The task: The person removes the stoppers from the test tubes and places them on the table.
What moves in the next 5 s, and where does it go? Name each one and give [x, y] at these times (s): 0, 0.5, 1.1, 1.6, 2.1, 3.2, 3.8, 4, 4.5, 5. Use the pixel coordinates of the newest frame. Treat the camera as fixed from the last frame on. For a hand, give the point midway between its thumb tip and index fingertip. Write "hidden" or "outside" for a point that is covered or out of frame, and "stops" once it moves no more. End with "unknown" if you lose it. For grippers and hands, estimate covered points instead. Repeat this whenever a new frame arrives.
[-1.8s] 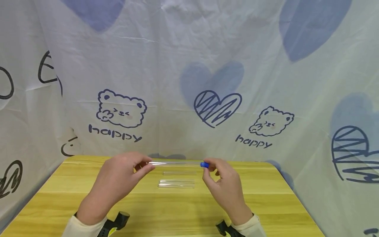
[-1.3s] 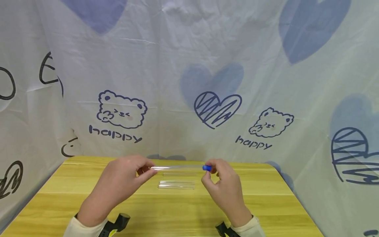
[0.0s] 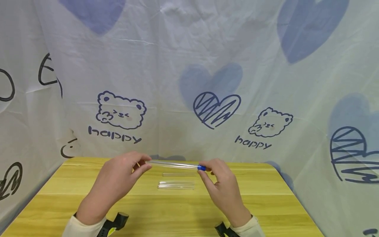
blue stopper: [202, 169] [204, 167] [205, 168] [205, 167] [203, 169] [206, 168] [203, 169] [204, 169] [205, 169] [213, 165]
right hand: [197, 166] [200, 165] [199, 166] [200, 166] [198, 169] [200, 166] [198, 166] [199, 166] [200, 166] [207, 163]

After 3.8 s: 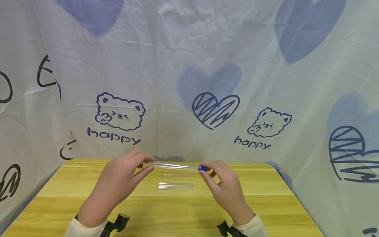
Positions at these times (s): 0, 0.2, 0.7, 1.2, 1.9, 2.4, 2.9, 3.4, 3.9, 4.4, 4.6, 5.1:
clear test tube: [173, 167] [173, 166] [174, 167] [172, 159] [172, 162] [172, 164] [174, 169] [179, 173] [179, 175] stops
blue stopper: [203, 169] [203, 169] [204, 169] [212, 165] [208, 164] [207, 167] [216, 170] [210, 173] stops
left hand: [154, 164] [155, 164] [156, 166] [152, 162] [153, 163] [154, 165] [159, 169] [167, 172] [167, 171] [162, 174] [161, 174] [157, 171]
right hand: [197, 167] [198, 167] [199, 167] [206, 163] [204, 161] [202, 166] [209, 169] [205, 171] [202, 171] [204, 170] stops

